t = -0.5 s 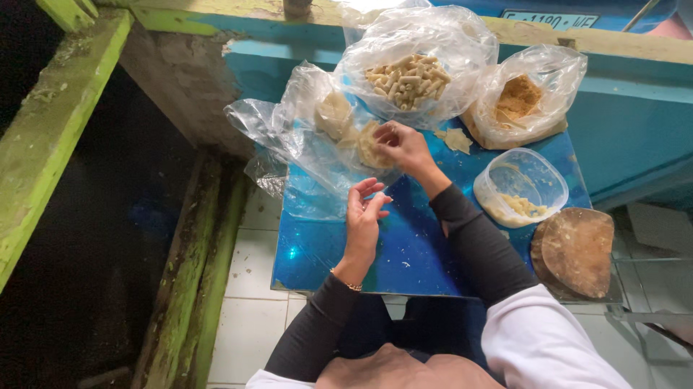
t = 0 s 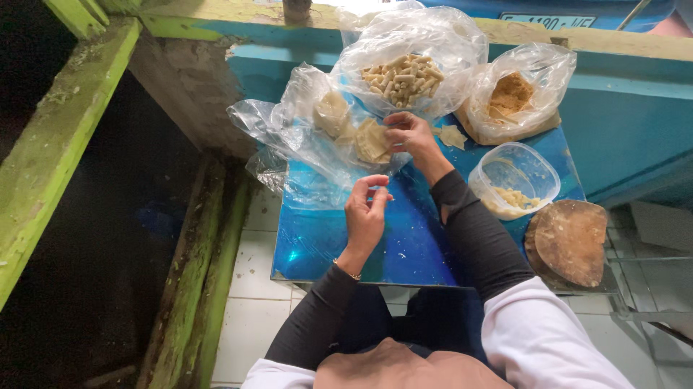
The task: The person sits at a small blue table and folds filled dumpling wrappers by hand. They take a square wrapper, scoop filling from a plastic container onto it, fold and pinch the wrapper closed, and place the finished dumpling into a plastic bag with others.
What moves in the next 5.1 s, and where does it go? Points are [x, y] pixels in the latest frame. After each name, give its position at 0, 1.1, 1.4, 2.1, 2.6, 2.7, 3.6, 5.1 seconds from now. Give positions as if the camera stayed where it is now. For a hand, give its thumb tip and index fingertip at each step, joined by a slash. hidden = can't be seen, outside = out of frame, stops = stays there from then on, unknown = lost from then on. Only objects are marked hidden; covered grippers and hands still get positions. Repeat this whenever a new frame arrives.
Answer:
square dumpling wrapper: [372, 140] [432, 247] stops
left hand: [382, 189]/[383, 180] [427, 275]/[429, 260] [429, 277]/[429, 260] [432, 277]/[431, 263] [430, 277]/[430, 262] [431, 275]/[431, 261] [430, 267]/[427, 256] [430, 268]/[426, 264]
right hand: [387, 131]/[385, 120] [455, 248]/[434, 229] [467, 235]/[447, 219] [492, 237]/[479, 218] [462, 240]/[439, 222] [460, 240]/[443, 225] [503, 108]/[506, 105] [539, 120]/[533, 124]

